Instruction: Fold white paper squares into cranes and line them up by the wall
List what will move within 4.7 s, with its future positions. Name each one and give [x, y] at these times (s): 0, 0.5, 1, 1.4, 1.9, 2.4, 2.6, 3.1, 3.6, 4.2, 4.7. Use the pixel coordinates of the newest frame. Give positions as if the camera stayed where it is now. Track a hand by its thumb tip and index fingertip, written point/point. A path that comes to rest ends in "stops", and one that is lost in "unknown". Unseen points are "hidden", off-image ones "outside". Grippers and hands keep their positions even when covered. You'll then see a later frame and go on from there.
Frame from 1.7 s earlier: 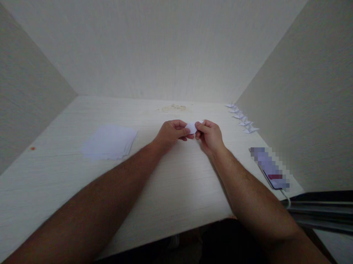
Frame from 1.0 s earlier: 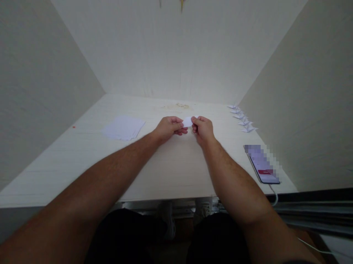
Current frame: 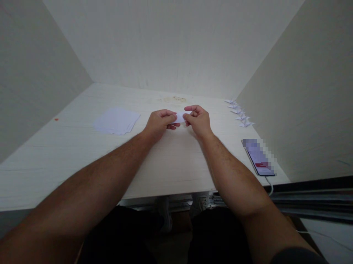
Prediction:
partly folded white paper crane: [180, 117] [180, 117] [177, 115] [176, 115] [177, 113] [176, 113] [175, 113] [174, 110] [177, 108] stops
left hand: [179, 117]/[176, 117] [179, 118]/[178, 119] [178, 114]/[176, 118] [175, 114]/[172, 115] [178, 115]/[173, 116] [176, 114]/[173, 115] [174, 113]/[171, 114] [172, 112]/[169, 113] [179, 118]/[174, 110] stops
right hand: [182, 114]/[186, 110] [183, 113]/[188, 110] [177, 118]/[179, 116] [180, 118]/[180, 116] [184, 119]/[179, 116] [180, 118]/[175, 117] [179, 118]/[177, 118] [178, 121]/[175, 120] stops

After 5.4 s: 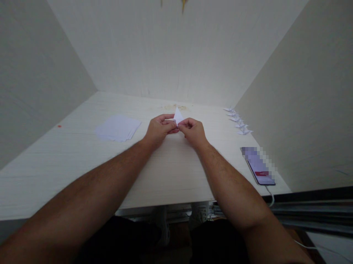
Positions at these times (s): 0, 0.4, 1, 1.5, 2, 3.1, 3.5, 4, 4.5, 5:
left hand: [179, 124]/[175, 117] [178, 124]/[175, 118] [178, 125]/[176, 115] [179, 131]/[181, 117] [180, 130]/[180, 118] [180, 130]/[180, 120] [182, 128]/[180, 120] [181, 129]/[180, 120] [177, 129]/[179, 123] [182, 130]/[179, 124]
right hand: [178, 126]/[180, 127] [178, 126]/[179, 127] [180, 128]/[180, 130] [180, 128]/[181, 128] [179, 126]/[182, 128] [181, 126]/[184, 127] [180, 125]/[184, 126] [179, 126]/[183, 127] [188, 122]/[189, 125] [183, 121]/[184, 121]

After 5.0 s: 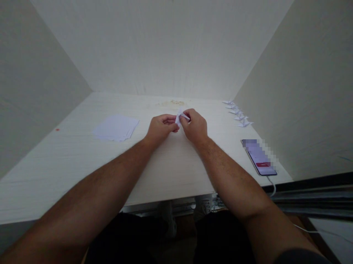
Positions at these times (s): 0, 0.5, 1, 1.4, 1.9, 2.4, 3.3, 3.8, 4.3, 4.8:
partly folded white paper crane: [179, 117] [179, 117] [179, 119] [181, 119] [178, 120] [176, 120] [174, 119] stops
left hand: [180, 126]/[178, 119] [183, 127]/[180, 112] [185, 125]/[182, 111] [186, 126]/[184, 111] [179, 126]/[181, 113] [174, 124]/[176, 116] [178, 118]/[178, 115] [175, 118]/[175, 114] [173, 119]/[170, 114] [172, 121]/[173, 116]
right hand: [181, 116]/[182, 117] [182, 116]/[178, 116] [182, 116]/[179, 119] [184, 116]/[182, 119] [184, 119]/[180, 118] [180, 122]/[177, 119] [176, 123]/[175, 119] [172, 125]/[173, 119] [179, 125]/[173, 120] [179, 124]/[172, 119]

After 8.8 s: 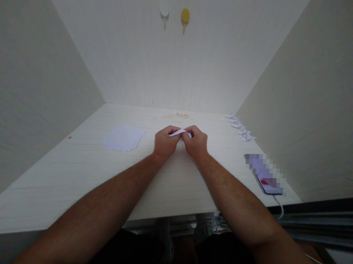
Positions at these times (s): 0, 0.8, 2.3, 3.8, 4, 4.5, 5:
left hand: [181, 134]/[182, 131] [177, 133]/[178, 123] [180, 131]/[176, 131] [181, 132]/[178, 131] [181, 132]/[178, 132] [181, 132]/[177, 131] [180, 133]/[172, 125]
right hand: [184, 132]/[183, 133] [183, 133]/[183, 134] [186, 131]/[192, 129] [184, 129]/[184, 132] [184, 129]/[184, 132] [184, 129]/[185, 131] [184, 130]/[189, 126]

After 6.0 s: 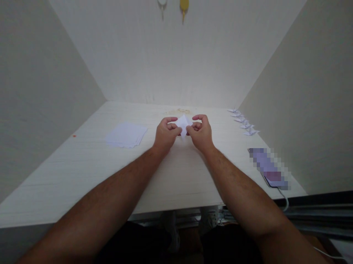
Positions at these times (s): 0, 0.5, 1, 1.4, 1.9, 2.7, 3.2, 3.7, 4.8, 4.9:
right hand: [187, 127]/[193, 120] [187, 129]/[183, 127] [188, 127]/[188, 120] [189, 128]/[185, 117] [188, 129]/[184, 128] [184, 126]/[189, 126] [185, 129]/[185, 128] stops

